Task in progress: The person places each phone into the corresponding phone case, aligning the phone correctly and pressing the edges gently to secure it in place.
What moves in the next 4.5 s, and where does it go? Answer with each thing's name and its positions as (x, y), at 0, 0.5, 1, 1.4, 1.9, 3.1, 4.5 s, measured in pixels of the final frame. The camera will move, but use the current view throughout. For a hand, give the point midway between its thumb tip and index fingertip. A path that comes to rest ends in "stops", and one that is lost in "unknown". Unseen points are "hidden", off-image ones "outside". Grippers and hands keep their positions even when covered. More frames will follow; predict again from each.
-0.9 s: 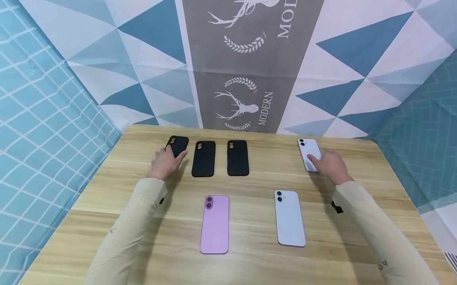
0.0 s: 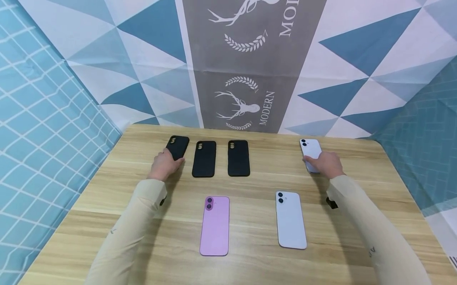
black phone case: (174, 150) (174, 151) (174, 153) (174, 152) (173, 153) (175, 154) (196, 146)
left hand: (168, 155) (168, 156) (167, 157) (162, 157) (157, 155) (160, 156) (182, 148)
right hand: (310, 165) (310, 163) (313, 159) (318, 155) (321, 154) (321, 154) (314, 147)

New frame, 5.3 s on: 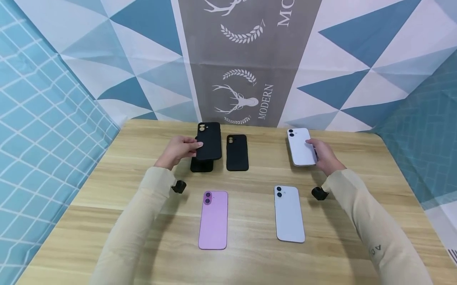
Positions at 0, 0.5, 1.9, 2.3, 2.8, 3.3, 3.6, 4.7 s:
black phone case: (208, 141) (216, 141) (237, 140) (242, 141) (243, 141) (248, 141) (251, 141) (259, 142)
white phone: (302, 146) (299, 146) (288, 146) (286, 146) (284, 145) (281, 145) (279, 145) (276, 145)
left hand: (195, 143) (204, 143) (224, 143) (229, 143) (231, 143) (236, 143) (239, 143) (247, 145)
right hand: (309, 140) (306, 141) (294, 139) (294, 139) (290, 138) (287, 137) (284, 137) (278, 136)

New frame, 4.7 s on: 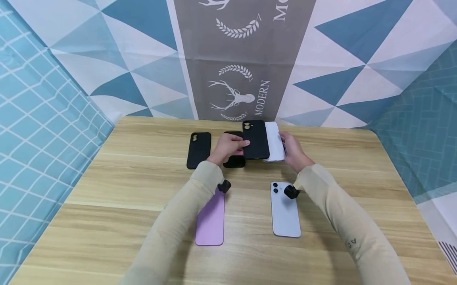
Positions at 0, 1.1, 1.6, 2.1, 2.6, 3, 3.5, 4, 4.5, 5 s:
black phone case: (256, 139) (263, 140) (265, 140) (267, 141) (266, 142) (266, 142) (266, 142) (267, 142) (269, 145) (267, 150)
left hand: (243, 142) (251, 143) (254, 144) (256, 146) (256, 147) (256, 147) (258, 147) (257, 145) (243, 134) (246, 138)
right hand: (274, 133) (271, 133) (272, 134) (271, 134) (271, 133) (267, 133) (269, 135) (270, 136) (269, 138) (263, 143)

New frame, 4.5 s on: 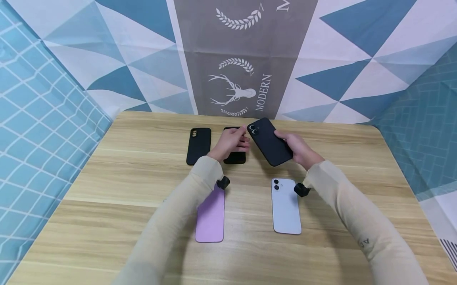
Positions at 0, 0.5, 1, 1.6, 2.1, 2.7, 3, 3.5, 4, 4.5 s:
black phone case: (270, 142) (268, 147) (266, 152) (265, 153) (254, 137) (247, 129) stops
left hand: (243, 130) (246, 134) (246, 141) (245, 141) (231, 131) (223, 127) (222, 129) (221, 132) (222, 132) (237, 137)
right hand: (271, 135) (265, 139) (261, 143) (260, 142) (272, 131) (270, 140) (271, 141) (270, 142) (256, 144) (256, 142)

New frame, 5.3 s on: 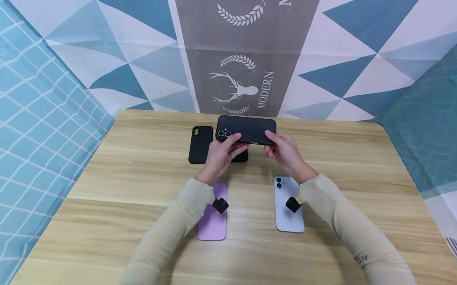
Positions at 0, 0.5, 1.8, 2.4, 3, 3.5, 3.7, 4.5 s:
black phone case: (246, 130) (242, 128) (255, 152) (256, 150) (264, 136) (266, 133) (264, 132) (260, 131)
left hand: (237, 135) (236, 134) (242, 150) (244, 148) (247, 152) (246, 147) (243, 142) (236, 136)
right hand: (263, 136) (256, 139) (254, 132) (267, 131) (283, 126) (284, 129) (284, 130) (285, 138)

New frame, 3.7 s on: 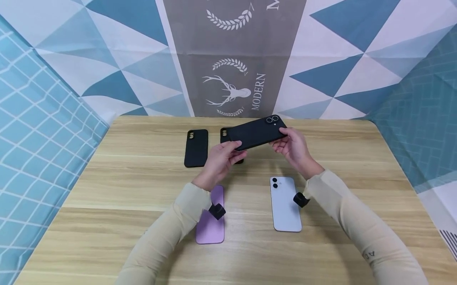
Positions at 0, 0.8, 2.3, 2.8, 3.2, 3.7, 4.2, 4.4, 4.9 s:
left hand: (237, 144) (230, 138) (232, 138) (237, 139) (237, 140) (238, 140) (234, 145) stops
right hand: (277, 130) (278, 139) (261, 141) (249, 146) (248, 147) (250, 145) stops

